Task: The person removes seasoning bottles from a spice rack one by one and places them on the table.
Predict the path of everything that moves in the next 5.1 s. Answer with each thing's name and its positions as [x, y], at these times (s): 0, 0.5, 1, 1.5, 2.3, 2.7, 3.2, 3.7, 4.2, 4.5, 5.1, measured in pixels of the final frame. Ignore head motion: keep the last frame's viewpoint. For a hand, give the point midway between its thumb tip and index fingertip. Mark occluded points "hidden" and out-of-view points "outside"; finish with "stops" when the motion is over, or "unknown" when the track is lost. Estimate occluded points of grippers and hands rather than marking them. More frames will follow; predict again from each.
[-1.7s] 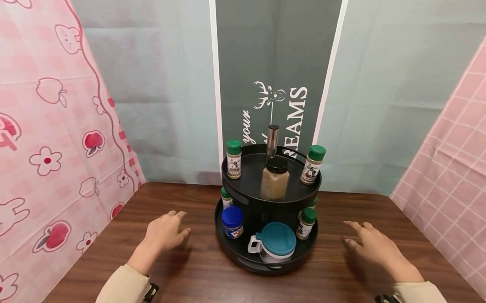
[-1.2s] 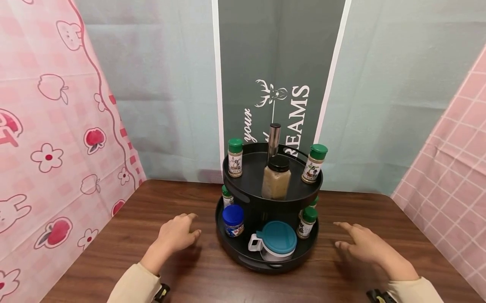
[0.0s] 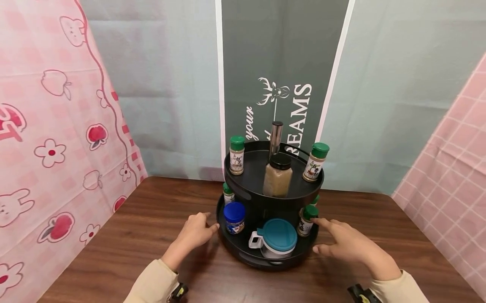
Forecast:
left hand: [218, 221] [225, 229] stops
right hand: [319, 238] [309, 230] [302, 226] [289, 228] [274, 238] [271, 238] [272, 240] [272, 239] [272, 233] [275, 229] [276, 229]

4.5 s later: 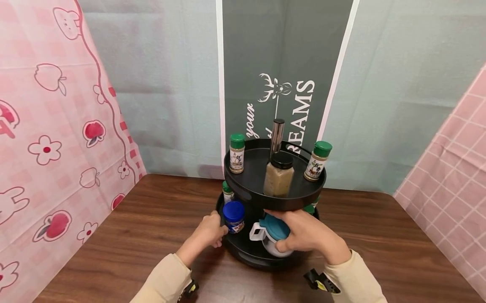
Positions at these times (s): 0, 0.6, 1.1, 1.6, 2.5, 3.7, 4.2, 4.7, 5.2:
seasoning jar with teal lid and white handle: [276, 236] [277, 237] [286, 240] [297, 242] [320, 243] [343, 235] [354, 234] [367, 238] [376, 244]
right hand: [275, 229] [277, 230] [286, 234] [298, 237] [320, 238] [343, 229] [355, 227] [369, 230] [378, 234]

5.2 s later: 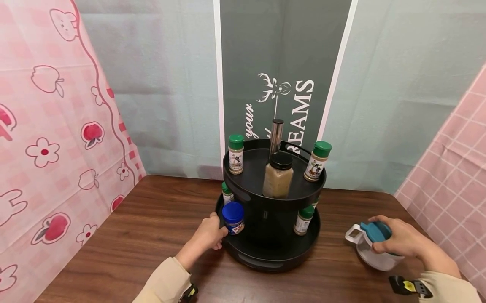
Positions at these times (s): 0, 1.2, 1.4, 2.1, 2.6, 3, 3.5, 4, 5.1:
seasoning jar with teal lid and white handle: [377, 245] [378, 251] [379, 251] stops
right hand: [379, 235] [377, 238] [378, 238] [372, 230] [355, 224] [340, 222] [329, 217] [315, 215] [307, 210]

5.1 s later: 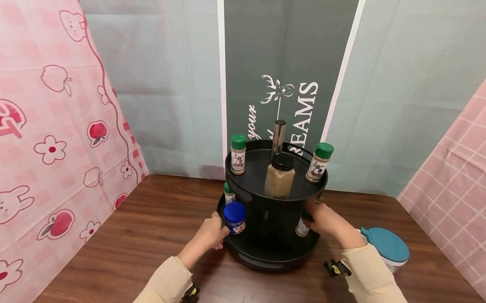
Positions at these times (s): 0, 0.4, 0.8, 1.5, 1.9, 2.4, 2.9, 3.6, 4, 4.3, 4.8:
green-capped bottle of brownish spice: [305, 222] [307, 222] [308, 222] [317, 219] [323, 218] [335, 217] [344, 219] [346, 223] stops
right hand: [308, 211] [310, 213] [311, 213] [323, 212] [330, 212] [339, 210] [349, 212] [352, 215] stops

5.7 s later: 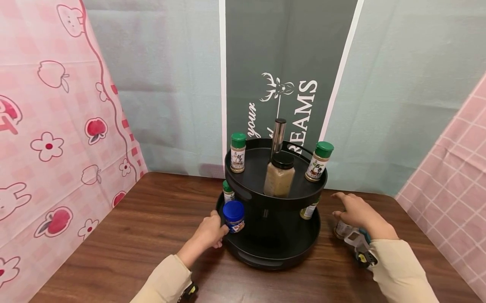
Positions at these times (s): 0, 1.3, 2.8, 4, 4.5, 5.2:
green-capped bottle of yellowish spice: [309, 209] [309, 209] [313, 208] [319, 206] [328, 211] [342, 223]
right hand: [340, 208] [318, 204] [321, 201] [329, 199] [335, 202] [348, 216]

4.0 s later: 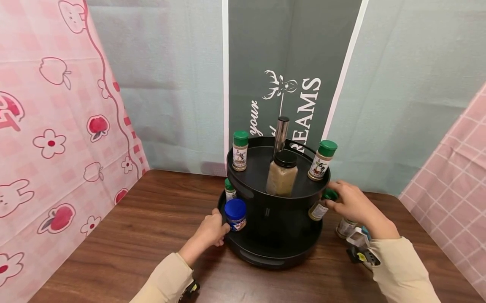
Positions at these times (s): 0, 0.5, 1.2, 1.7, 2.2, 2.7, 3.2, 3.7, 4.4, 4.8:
green-capped bottle of yellowish spice: [322, 205] [330, 210] [344, 222] [350, 235] [356, 243] stops
right hand: [331, 198] [338, 202] [351, 216] [356, 228] [364, 239] [363, 240] [362, 238] [358, 235] [343, 228] [333, 231]

